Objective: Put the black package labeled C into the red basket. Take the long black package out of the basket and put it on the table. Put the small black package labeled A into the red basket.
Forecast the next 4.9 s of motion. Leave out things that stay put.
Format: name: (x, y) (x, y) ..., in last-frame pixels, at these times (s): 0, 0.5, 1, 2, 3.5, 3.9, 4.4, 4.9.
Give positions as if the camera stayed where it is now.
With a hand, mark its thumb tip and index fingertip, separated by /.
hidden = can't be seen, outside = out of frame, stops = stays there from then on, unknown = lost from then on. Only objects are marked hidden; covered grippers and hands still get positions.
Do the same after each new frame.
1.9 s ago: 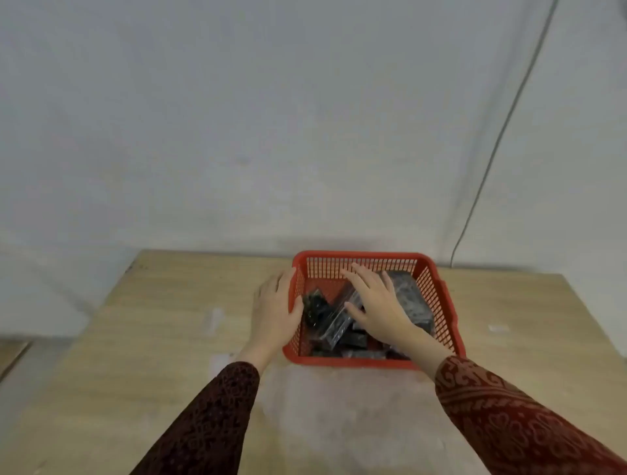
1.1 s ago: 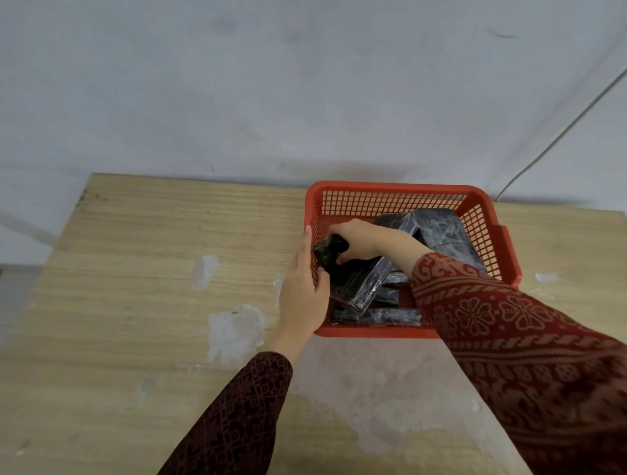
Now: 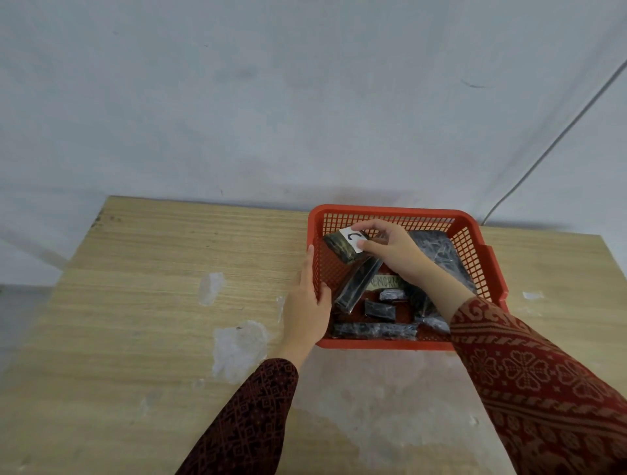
long flat black package labeled A: (357, 283) (357, 283) (357, 283) (368, 269) (270, 307) (265, 318) stops
small black package labeled A: (380, 309) (380, 309) (380, 309) (380, 309) (380, 309) (380, 309) (376, 310) (369, 275)
left hand: (326, 283)/(310, 243) (325, 284)/(310, 244) (323, 284)/(309, 244) (356, 293)/(353, 263) (283, 357)/(281, 323) (303, 321)/(304, 301) (356, 319)/(354, 318) (352, 317)/(347, 325)
right hand: (358, 243)/(351, 231) (360, 233)/(360, 214) (341, 244)/(339, 234) (388, 325)/(389, 329) (391, 326)/(395, 344) (389, 329)/(394, 342) (382, 316)/(368, 288) (370, 271)/(359, 260)

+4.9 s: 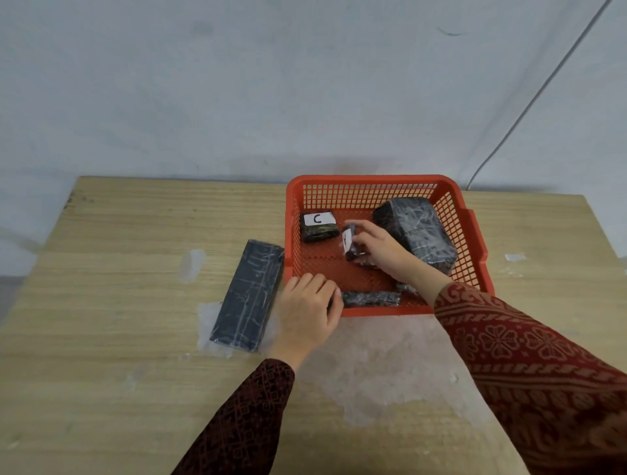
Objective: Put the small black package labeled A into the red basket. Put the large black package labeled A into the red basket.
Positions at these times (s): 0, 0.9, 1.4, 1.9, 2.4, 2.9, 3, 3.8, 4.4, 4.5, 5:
small black package labeled A: (352, 244) (334, 250) (325, 258) stops
large black package labeled A: (416, 235) (416, 235) (416, 235) (416, 235) (419, 234) (424, 206) (421, 213) (410, 208) (406, 217) stops
left hand: (333, 285)/(330, 294) (334, 287)/(330, 300) (336, 287)/(329, 303) (344, 287)/(343, 293) (410, 205)/(394, 198) (382, 173)/(384, 184) (387, 177)/(384, 183) (399, 213)/(362, 195) (398, 229)/(368, 200) (395, 231)/(370, 204) (319, 269)/(310, 244)
right hand: (351, 239)/(341, 229) (340, 261)/(335, 249) (335, 264)/(330, 245) (395, 280)/(409, 236) (401, 274)/(434, 231) (458, 223)/(455, 199) (482, 188)/(455, 192) (432, 242)/(436, 212) (414, 267)/(425, 235) (414, 268)/(425, 234) (407, 272)/(396, 255)

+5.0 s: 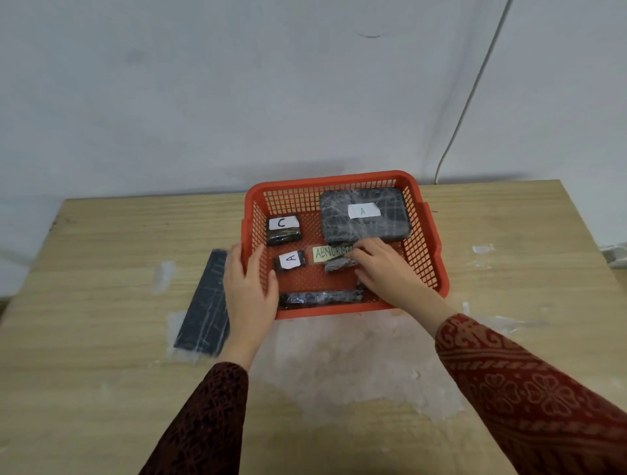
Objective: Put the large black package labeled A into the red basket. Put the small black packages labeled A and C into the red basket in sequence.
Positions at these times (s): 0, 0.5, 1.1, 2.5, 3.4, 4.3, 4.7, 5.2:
small slim black package labeled A: (341, 263) (333, 270) (314, 279) (289, 259) stops
black package with wide C label: hidden hidden hidden (369, 280) (293, 281) (282, 279) stops
thin black package labeled B: (321, 297) (321, 297) (321, 297) (321, 297) (321, 297) (343, 292) (342, 268) (313, 291)
left hand: (271, 274)/(262, 250) (268, 273)/(268, 266) (266, 273)/(270, 271) (265, 274)/(275, 274) (261, 273)/(242, 244) stops
right hand: (361, 270)/(351, 255) (340, 265)/(332, 256) (309, 279)/(312, 272) (378, 293)/(382, 265) (304, 285)/(312, 270) (364, 298)/(358, 288) (357, 285)/(349, 270) (331, 303)/(326, 282)

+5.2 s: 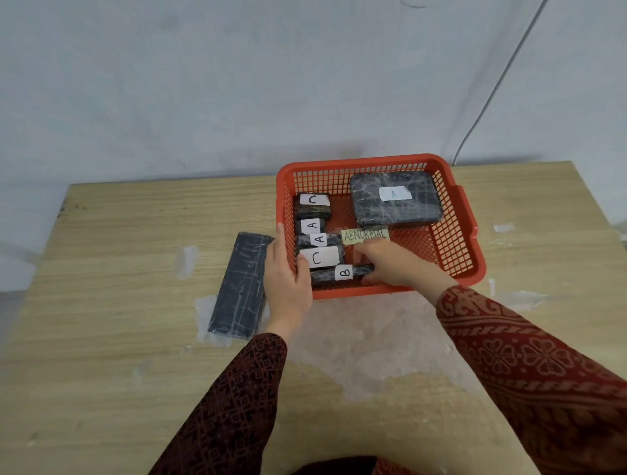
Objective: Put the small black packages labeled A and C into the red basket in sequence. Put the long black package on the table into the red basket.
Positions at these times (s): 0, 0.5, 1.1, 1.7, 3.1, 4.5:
long flat black package labeled A: (241, 285) (241, 285) (243, 288) (220, 324) (400, 248) (398, 249)
left hand: (297, 253)/(278, 223) (300, 254)/(281, 224) (259, 328)/(226, 289) (169, 348)/(194, 325) (368, 257)/(346, 236) (369, 257)/(352, 244)
right hand: (363, 283)/(357, 263) (349, 278)/(353, 271) (290, 307)/(281, 303) (266, 288)/(263, 269) (429, 259)/(456, 217) (401, 266)/(415, 255)

